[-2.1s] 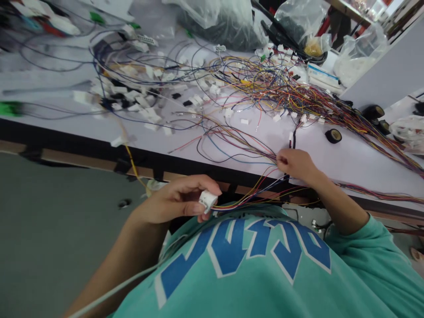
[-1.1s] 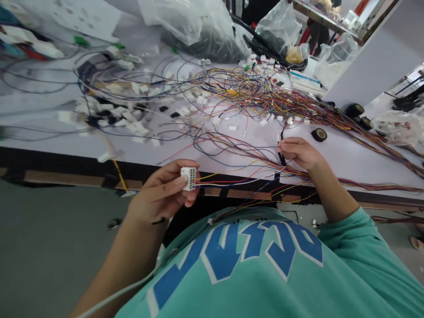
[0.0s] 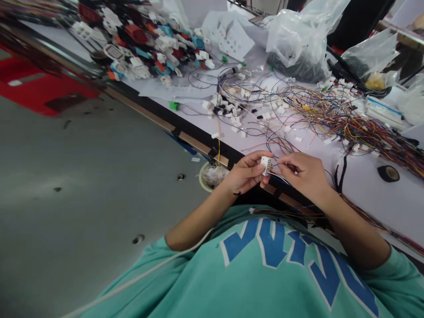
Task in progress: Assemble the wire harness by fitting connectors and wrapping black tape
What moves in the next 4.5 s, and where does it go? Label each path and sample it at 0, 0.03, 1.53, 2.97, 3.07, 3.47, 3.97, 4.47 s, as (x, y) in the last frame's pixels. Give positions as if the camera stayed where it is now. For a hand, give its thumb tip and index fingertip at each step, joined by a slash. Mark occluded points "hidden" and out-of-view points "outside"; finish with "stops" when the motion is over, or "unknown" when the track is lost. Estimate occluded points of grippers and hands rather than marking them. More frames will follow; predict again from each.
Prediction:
white multi-pin connector with wires: (266, 165) (266, 165) (270, 165) (265, 154) (265, 154) (266, 154) (272, 150) hidden
single thin wire: hidden hidden hidden (273, 55) (286, 34) outside (343, 83) (318, 167)
left hand: (267, 169)/(272, 158) (266, 169)/(272, 158) (274, 169)/(278, 160) (270, 156)/(272, 151) (269, 158)/(271, 151) (272, 158)/(271, 149) (280, 155)/(280, 145) (291, 164)/(282, 167)
right hand: (282, 166)/(275, 170) (281, 166)/(274, 170) (278, 169)/(277, 175) (279, 45)/(273, 49) (291, 21)/(281, 23) outside unknown

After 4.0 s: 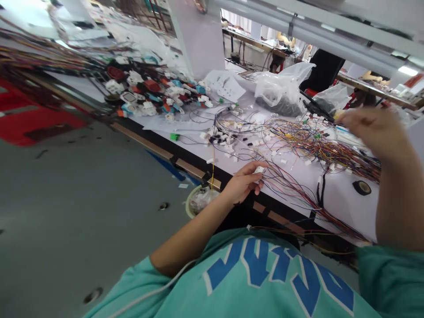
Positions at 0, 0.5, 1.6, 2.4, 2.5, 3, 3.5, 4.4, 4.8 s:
white multi-pin connector with wires: (259, 171) hidden (267, 183) (268, 186) (267, 186) (269, 184) (281, 159) (327, 165) (335, 168)
single thin wire: (308, 120) (299, 184) (281, 194) (275, 193) (275, 194) (276, 195) hidden hidden hidden
left hand: (266, 175)/(266, 167) (275, 182)/(269, 186) (270, 187)/(271, 175) (271, 191)/(274, 179) (271, 192)/(276, 181) (273, 191)/(276, 177) (287, 167)/(282, 157) (326, 181)/(319, 186) (321, 181)/(315, 183)

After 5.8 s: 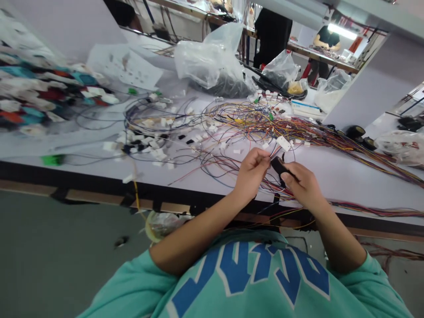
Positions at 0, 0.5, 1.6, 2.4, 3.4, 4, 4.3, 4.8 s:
white multi-pin connector with wires: (284, 143) (289, 149) (295, 153) (294, 157) (301, 163) (310, 147) (318, 158) (335, 150)
black tape roll: (280, 170) (279, 170) (274, 153) (275, 156) (274, 151) (282, 173) (281, 148) (295, 155)
left hand: (273, 159)/(268, 158) (273, 161)/(271, 166) (277, 165)/(271, 162) (276, 167)/(274, 173) (274, 165)/(273, 169) (292, 191)/(284, 167) (283, 159)/(279, 162) (299, 184)/(294, 165)
right hand: (282, 174)/(277, 175) (278, 174)/(274, 170) (287, 160)/(282, 144) (280, 162)/(283, 161) (279, 163)/(284, 163) (286, 156)/(290, 157) (283, 158)/(287, 161) (297, 152)/(303, 156)

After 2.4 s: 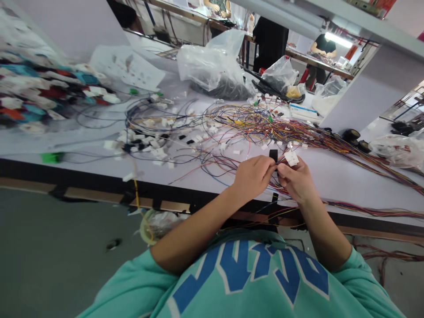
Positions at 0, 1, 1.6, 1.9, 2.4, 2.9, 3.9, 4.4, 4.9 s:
white multi-pin connector with wires: (291, 158) (298, 164) (307, 148) (315, 159) (330, 151) (328, 173) (341, 158) (339, 180) (346, 161)
black tape roll: (274, 156) (272, 152) (280, 172) (280, 148) (293, 156) (281, 149) (285, 156) (286, 155) (290, 177)
left hand: (275, 167)/(272, 173) (272, 166)/(272, 169) (290, 190)/(282, 168) (281, 160)/(278, 163) (297, 184)/(292, 166) (296, 152)/(287, 155) (300, 167)/(290, 164) (289, 165)/(283, 166) (301, 188)/(291, 168)
right hand: (278, 162)/(281, 162) (277, 163)/(282, 164) (284, 157)/(288, 158) (281, 158)/(285, 162) (295, 153)/(300, 157) (292, 158)/(295, 162) (296, 155)/(299, 159) (288, 161)/(293, 165) (294, 156)/(299, 160)

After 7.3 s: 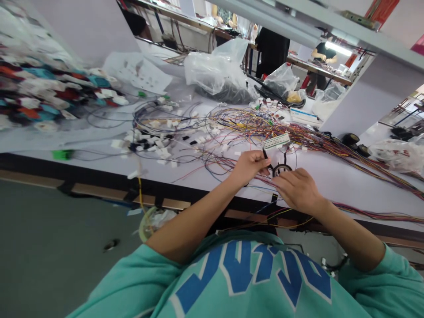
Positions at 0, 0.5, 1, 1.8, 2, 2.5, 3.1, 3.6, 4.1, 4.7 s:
white multi-pin connector with wires: (276, 142) (262, 191) (229, 207) (217, 182) (217, 178) (221, 183) (219, 177) (217, 181) (224, 217) (187, 170)
black tape roll: (282, 172) (279, 183) (275, 185) (283, 179) (282, 174) (283, 168) (279, 162) (296, 132) (325, 165) (322, 166)
left hand: (273, 161)/(268, 165) (273, 163)/(272, 166) (277, 170)/(273, 176) (278, 176)/(273, 185) (277, 176)/(273, 185) (278, 178)/(277, 185) (275, 176)/(272, 183) (274, 174)/(273, 181) (274, 176)/(267, 183) (226, 160)/(236, 169)
right hand: (277, 185)/(272, 183) (275, 168)/(270, 171) (278, 180)/(271, 177) (283, 177)/(275, 174) (280, 178)/(275, 173) (281, 175)/(274, 172) (276, 172)/(271, 168) (293, 135)/(289, 129) (321, 166)/(318, 160) (268, 185)/(266, 180)

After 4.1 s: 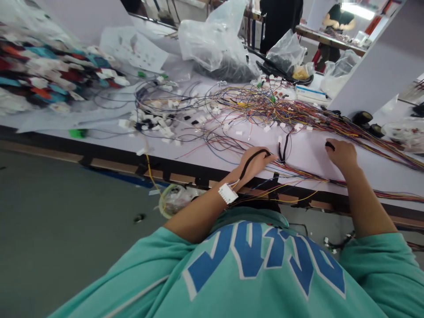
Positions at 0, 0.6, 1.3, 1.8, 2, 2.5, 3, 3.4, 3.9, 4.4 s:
white multi-pin connector with wires: (228, 193) (190, 148) (192, 168) (197, 166) (194, 188) (208, 214) stops
bundle of loose-ended colored wires: (233, 145) (233, 145) (233, 145) (233, 145) (233, 145) (233, 145) (231, 145) (247, 151) (240, 147) (238, 147)
green connector with thin wire: (273, 99) (273, 99) (273, 99) (273, 99) (273, 99) (273, 99) (273, 99) (273, 99) (273, 99) (259, 73)
left hand: (276, 155)/(269, 163) (227, 138)/(236, 147) (209, 165)/(209, 165) (202, 167)/(199, 167) (196, 191)/(197, 187) (188, 196)/(198, 196) (219, 172)/(229, 166) (236, 149)/(238, 150) (219, 137)/(210, 138) (207, 141)/(202, 136)
right hand: (327, 147)/(324, 141) (269, 164)/(268, 160) (266, 170)/(267, 174) (267, 172)/(268, 175) (269, 170)/(266, 174) (262, 162)/(261, 152) (258, 157)/(254, 157) (256, 159)/(249, 159) (283, 125)/(286, 123) (283, 108)/(277, 119)

